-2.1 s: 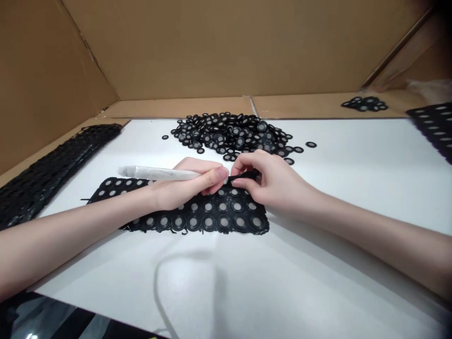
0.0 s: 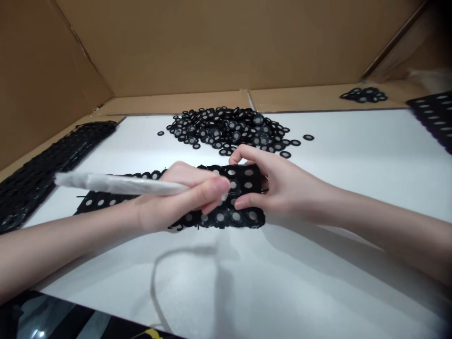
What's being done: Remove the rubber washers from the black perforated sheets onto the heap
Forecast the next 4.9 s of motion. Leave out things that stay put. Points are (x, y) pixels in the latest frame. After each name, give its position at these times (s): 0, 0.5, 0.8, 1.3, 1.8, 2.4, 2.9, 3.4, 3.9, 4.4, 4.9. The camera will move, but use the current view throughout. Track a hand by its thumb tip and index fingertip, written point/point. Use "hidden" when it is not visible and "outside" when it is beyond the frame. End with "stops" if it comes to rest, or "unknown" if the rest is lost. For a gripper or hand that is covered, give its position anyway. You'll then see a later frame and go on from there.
white pen-like tool: (140, 186) (157, 198) (159, 202) (147, 206) (156, 211) (156, 154) (167, 167) (170, 175) (158, 177) (161, 187) (152, 191)
black perforated rubber sheet: (175, 200) (177, 196) (177, 196) (177, 195) (176, 195) (185, 199) (185, 201) (185, 203) (184, 203) (184, 203) (186, 197)
left hand: (231, 178)/(201, 213) (241, 195)/(206, 224) (240, 199)/(206, 228) (239, 202)/(206, 233) (247, 214)/(205, 238) (220, 155)/(195, 188) (221, 162)/(198, 186) (223, 171)/(196, 193) (221, 175)/(198, 202) (223, 183)/(198, 206) (226, 189)/(201, 221)
right hand: (237, 200)/(237, 174) (240, 201)/(236, 178) (239, 203)/(234, 176) (233, 218)/(234, 174) (235, 218)/(232, 182) (232, 196)/(233, 177) (229, 177)/(224, 175) (227, 185)/(225, 180) (227, 187)/(225, 184) (225, 198)/(230, 188) (227, 206)/(237, 187)

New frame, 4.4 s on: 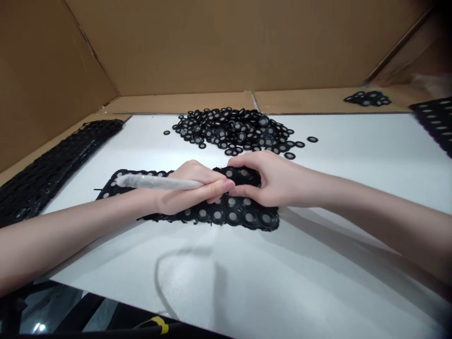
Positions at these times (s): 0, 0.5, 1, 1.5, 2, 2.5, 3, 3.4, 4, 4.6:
white pen-like tool: (172, 184) (165, 188) (173, 199) (161, 197) (165, 207) (170, 167) (178, 161) (180, 169) (166, 168) (178, 179)
black perforated rubber sheet: (192, 201) (194, 194) (194, 193) (195, 193) (196, 194) (204, 198) stops
left hand: (231, 182)/(207, 203) (235, 187)/(210, 217) (238, 197)/(207, 218) (236, 188)/(212, 218) (247, 203)/(212, 230) (239, 175)/(207, 206) (229, 159)/(206, 183) (232, 163)/(208, 186) (229, 165)/(206, 195) (236, 180)/(206, 200)
right hand: (232, 196)/(237, 186) (234, 204)/(244, 186) (237, 201)/(240, 184) (240, 215)/(236, 183) (238, 214)/(223, 169) (249, 214)/(230, 173) (236, 176)/(236, 175) (240, 176)/(237, 176) (236, 184)/(233, 173) (241, 182)/(235, 176)

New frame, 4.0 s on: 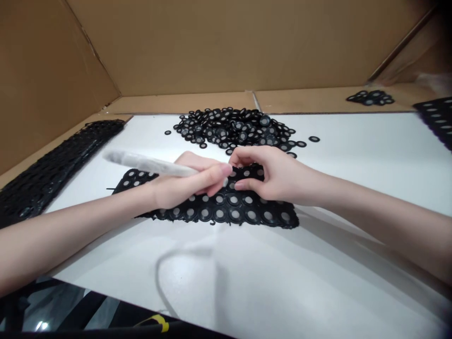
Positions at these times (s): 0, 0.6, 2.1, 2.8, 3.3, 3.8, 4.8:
white pen-like tool: (167, 169) (178, 179) (168, 189) (174, 196) (162, 200) (171, 208) (187, 170)
black perforated rubber sheet: (207, 199) (207, 199) (211, 198) (214, 197) (213, 196) (213, 196) (224, 199)
left hand: (230, 165)/(206, 195) (237, 180)/(206, 200) (237, 188)/(211, 219) (242, 197)/(212, 224) (244, 205)/(211, 236) (249, 223)/(208, 245) (239, 167)/(212, 188)
right hand: (236, 184)/(233, 174) (242, 182)/(235, 176) (244, 201)/(235, 174) (242, 216)/(232, 179) (244, 221)/(230, 183) (243, 221)/(229, 187) (244, 177)/(240, 179)

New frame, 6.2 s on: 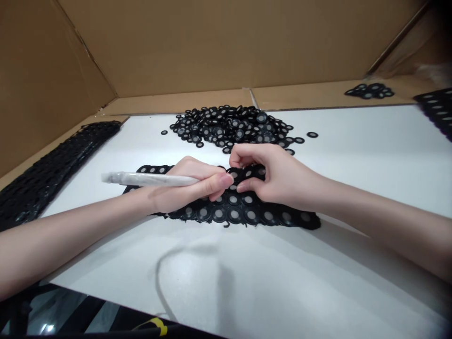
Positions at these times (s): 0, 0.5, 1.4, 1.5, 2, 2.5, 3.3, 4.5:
white pen-like tool: (164, 181) (169, 181) (172, 181) (170, 184) (155, 173) (162, 189) (159, 200) (159, 199)
black perforated rubber sheet: (221, 200) (222, 199) (222, 198) (221, 199) (225, 204) (226, 201) (232, 199) (233, 201)
left hand: (231, 175)/(210, 203) (234, 180)/(204, 201) (237, 187)/(204, 207) (237, 187)/(207, 208) (224, 180)/(222, 181) (221, 193)/(221, 212) (223, 203)/(216, 226) (219, 224)/(208, 243)
right hand: (247, 186)/(242, 174) (248, 187)/(242, 177) (249, 185)/(241, 176) (248, 185)/(242, 175) (235, 209)/(231, 177) (237, 208)/(231, 176) (236, 220)/(225, 177) (236, 226)/(226, 194)

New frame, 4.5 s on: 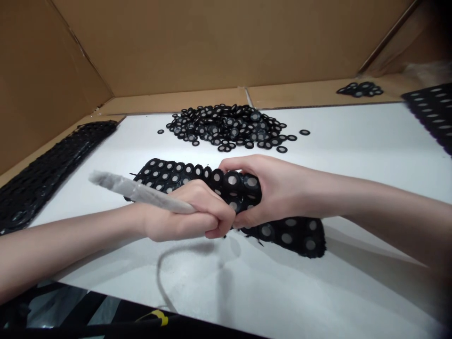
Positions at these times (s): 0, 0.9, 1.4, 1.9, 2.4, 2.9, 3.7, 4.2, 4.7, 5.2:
white pen-like tool: (155, 198) (174, 161) (174, 153) (163, 172) (171, 184) (158, 185) (158, 204) (146, 208) (144, 208) (148, 155)
black perforated rubber sheet: (227, 198) (231, 191) (231, 192) (232, 192) (232, 192) (235, 192) (235, 191) (238, 193) (237, 194) (243, 192)
left hand: (213, 220)/(202, 238) (213, 163)/(214, 177) (209, 163)/(209, 175) (212, 174)/(213, 191) (215, 182)/(209, 197) (213, 189)/(213, 210) (216, 200)/(210, 221) (214, 207)/(212, 233) (213, 215)/(202, 237) (204, 175)/(203, 189)
right hand: (230, 222)/(221, 192) (232, 169)/(234, 169) (231, 173)/(232, 169) (230, 181)/(232, 170) (231, 182)/(230, 169) (231, 199)/(223, 167) (231, 204)/(222, 171) (228, 218)/(211, 163) (229, 216)/(208, 165) (239, 204)/(227, 171)

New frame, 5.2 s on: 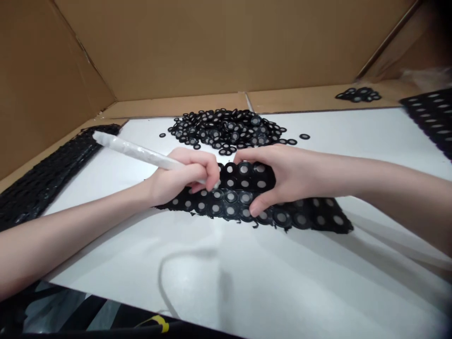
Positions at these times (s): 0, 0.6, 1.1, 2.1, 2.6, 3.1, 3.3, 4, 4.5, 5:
white pen-like tool: (152, 157) (178, 168) (181, 173) (171, 177) (152, 190) (160, 194) (163, 195) (151, 199) (157, 198) (174, 159)
black perforated rubber sheet: (245, 195) (245, 196) (246, 196) (249, 196) (251, 194) (251, 195) (251, 194) (255, 197) (255, 197) (253, 192)
left hand: (206, 177)/(206, 191) (216, 168)/(222, 182) (221, 174)/(214, 188) (221, 183)/(213, 200) (213, 189)/(215, 211) (220, 198)/(212, 219) (222, 203)/(208, 223) (220, 207)/(215, 233) (217, 219)/(212, 240) (210, 163)/(216, 176)
right hand: (241, 206)/(228, 173) (235, 171)/(237, 171) (239, 170)/(236, 172) (234, 184)/(235, 171) (232, 203)/(229, 171) (234, 202)/(230, 171) (234, 201)/(228, 172) (234, 216)/(219, 175) (233, 219)/(218, 177) (231, 167)/(232, 167)

